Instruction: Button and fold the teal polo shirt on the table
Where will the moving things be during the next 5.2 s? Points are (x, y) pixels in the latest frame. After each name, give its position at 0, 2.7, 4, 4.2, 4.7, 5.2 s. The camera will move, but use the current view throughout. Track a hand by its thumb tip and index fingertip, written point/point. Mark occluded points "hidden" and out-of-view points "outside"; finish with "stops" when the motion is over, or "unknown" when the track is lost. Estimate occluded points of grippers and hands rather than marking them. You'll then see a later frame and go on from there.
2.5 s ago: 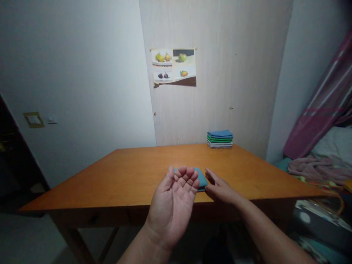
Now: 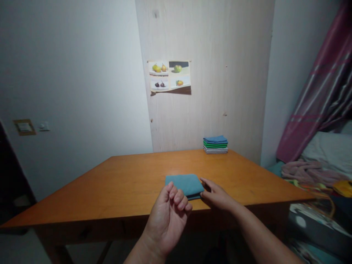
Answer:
left hand: (173, 183)/(171, 198) (133, 196)/(148, 185) (161, 190)/(163, 189) (159, 189)/(160, 190) (215, 243)/(209, 212) (220, 251)/(215, 224)
right hand: (203, 194)/(198, 178) (203, 194)/(198, 178) (205, 191)/(202, 178) (209, 180)/(208, 177) (195, 185)/(187, 194) (204, 212)/(192, 221)

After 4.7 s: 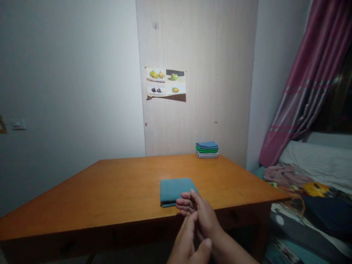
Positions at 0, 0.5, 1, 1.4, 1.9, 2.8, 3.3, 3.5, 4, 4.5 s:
teal polo shirt: (177, 190) (177, 190) (177, 190) (177, 190) (177, 190) (177, 190) (177, 190) (177, 190) (171, 192) (170, 193)
left hand: (212, 241)/(204, 213) (215, 248)/(210, 225) (182, 216)/(182, 222) (165, 189)/(166, 180) (177, 186)/(177, 181) (178, 191)/(176, 182) (163, 182)/(166, 179) (163, 190)/(166, 182) (165, 193)/(167, 185) (165, 194)/(166, 186)
right hand: (191, 188)/(183, 197) (199, 214)/(187, 224) (201, 206)/(200, 196) (197, 176)/(196, 169) (179, 183)/(178, 180) (178, 187)/(180, 181) (177, 187)/(180, 180) (178, 187)/(180, 180) (175, 186)/(178, 178) (172, 188)/(176, 183)

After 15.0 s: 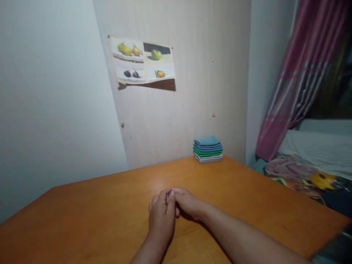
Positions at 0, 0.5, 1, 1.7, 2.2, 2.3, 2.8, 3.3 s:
left hand: (173, 194)/(176, 193) (172, 196)/(175, 197) (161, 190)/(162, 196) (148, 185)/(155, 207) (150, 187)/(156, 208) (150, 187)/(157, 208) (153, 188)/(158, 206) (165, 193)/(160, 201)

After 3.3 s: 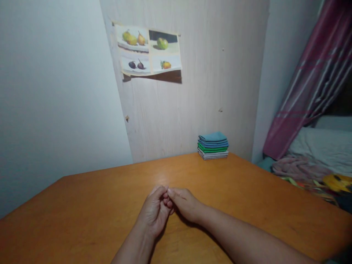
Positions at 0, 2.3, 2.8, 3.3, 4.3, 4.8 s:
teal polo shirt: (213, 137) hidden hidden (90, 179) (38, 196) (75, 169)
stack of folded shirts: (213, 149) hidden hidden (86, 207) (22, 232) (22, 232)

